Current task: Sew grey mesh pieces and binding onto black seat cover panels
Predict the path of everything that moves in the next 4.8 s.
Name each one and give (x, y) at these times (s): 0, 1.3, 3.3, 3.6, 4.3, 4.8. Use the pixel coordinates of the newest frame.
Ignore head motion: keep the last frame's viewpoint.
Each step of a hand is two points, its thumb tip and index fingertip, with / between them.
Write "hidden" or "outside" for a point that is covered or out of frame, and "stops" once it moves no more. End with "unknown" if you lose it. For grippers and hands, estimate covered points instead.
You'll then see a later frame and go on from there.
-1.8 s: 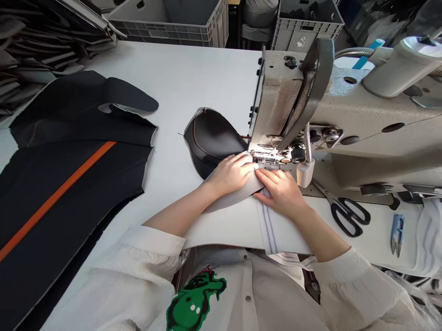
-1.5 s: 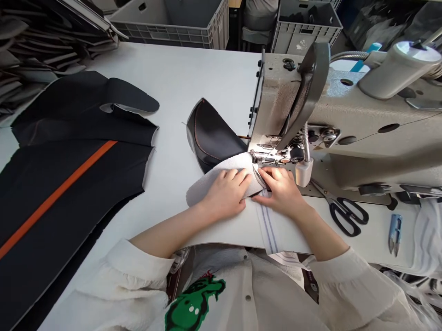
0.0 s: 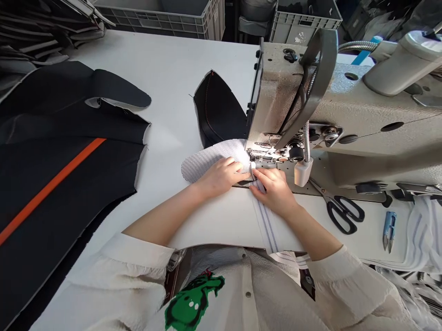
curved black piece with grey mesh backing: (218, 138) (225, 128) hidden hidden (207, 220) (185, 180)
black-handled scissors: (338, 207) (338, 207) (340, 199) (339, 201) (323, 215) (282, 214)
white binding tape with blue stripes: (267, 223) (260, 203) (277, 218) (265, 215) (244, 209) (268, 215)
left hand: (234, 174)/(248, 176) (238, 250)/(218, 235) unknown
right hand: (253, 185)/(250, 170) (253, 183)/(251, 168) (357, 214)/(354, 200) (364, 214)/(357, 200) (330, 228)/(318, 206) (273, 216)/(265, 201)

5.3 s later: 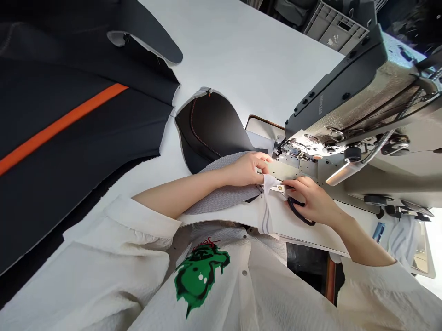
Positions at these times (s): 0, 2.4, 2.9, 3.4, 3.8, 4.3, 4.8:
curved black piece with grey mesh backing: (215, 152) hidden hidden (217, 164) (219, 189) (228, 184) (229, 181)
black seat cover panel with orange stripe: (69, 124) hidden (255, 134) (176, 157) (170, 191) (182, 187) (182, 186)
black-handled scissors: (294, 200) (351, 203) stops
white binding tape with blue stripes: (268, 207) (409, 249) (409, 249) (409, 249) hidden hidden hidden

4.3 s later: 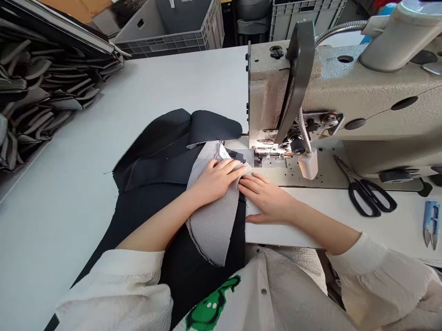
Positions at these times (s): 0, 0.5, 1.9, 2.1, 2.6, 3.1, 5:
curved black piece with grey mesh backing: (215, 207) (217, 203) (237, 202) (237, 203) (241, 195) (236, 183) hidden
black seat cover panel with orange stripe: (162, 225) (165, 223) (182, 212) (181, 212) (184, 206) (193, 225) hidden
left hand: (228, 176)/(246, 169) (233, 170)/(239, 165) (253, 166)/(258, 164) (253, 166)/(257, 164) (258, 163)/(257, 166) (248, 188)/(254, 169) unknown
right hand: (245, 219)/(237, 188) (239, 207)/(239, 204) (258, 216)/(254, 209) (258, 216)/(254, 210) (261, 206)/(256, 206) (259, 221)/(250, 209) (429, 305)/(422, 309)

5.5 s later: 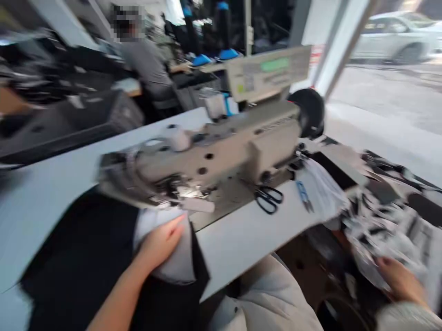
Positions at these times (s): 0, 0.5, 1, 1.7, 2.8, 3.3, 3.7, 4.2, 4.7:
curved black piece with grey mesh backing: (166, 245) (157, 238) (151, 240) (155, 239) (153, 226) (147, 225) (154, 230) (154, 226) (151, 220)
black seat cover panel with orange stripe: (93, 267) outside (73, 326) (85, 316) (90, 277) (74, 311) (73, 324) (73, 328) (78, 310)
short white plastic strip: (319, 249) (252, 251) (172, 255) (181, 245) (178, 227) (173, 228) (178, 225) stops
left hand: (174, 229)/(182, 218) (185, 243)/(189, 226) (168, 248)/(181, 237) (173, 239)/(178, 220) (175, 232)/(177, 224) (176, 249)/(171, 229) (165, 248)/(174, 244) (174, 253)/(180, 248) (168, 244)/(176, 238)

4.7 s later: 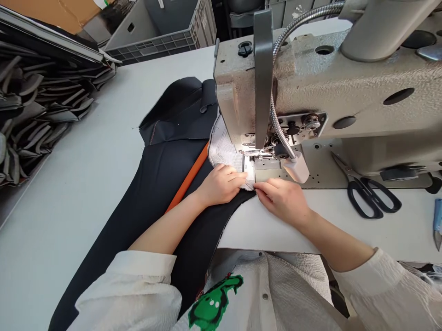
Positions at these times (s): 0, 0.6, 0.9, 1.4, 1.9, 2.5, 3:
curved black piece with grey mesh backing: (228, 154) (223, 130) (223, 131) (223, 126) (221, 118) hidden hidden
black seat cover panel with orange stripe: (173, 198) (169, 183) (169, 184) (169, 185) (166, 182) (191, 137) (189, 146)
short white plastic strip: (249, 169) (248, 160) hidden hidden hidden hidden hidden
left hand: (237, 184)/(243, 183) (246, 164)/(247, 163) (241, 161)/(245, 160) (243, 164)/(247, 165) (242, 157)/(242, 160) unknown
right hand: (259, 188)/(257, 188) (258, 182)/(251, 177) (255, 179)/(252, 166) (261, 176)/(253, 164) (261, 176)/(253, 166) (254, 174)/(252, 168) (255, 174)/(252, 167)

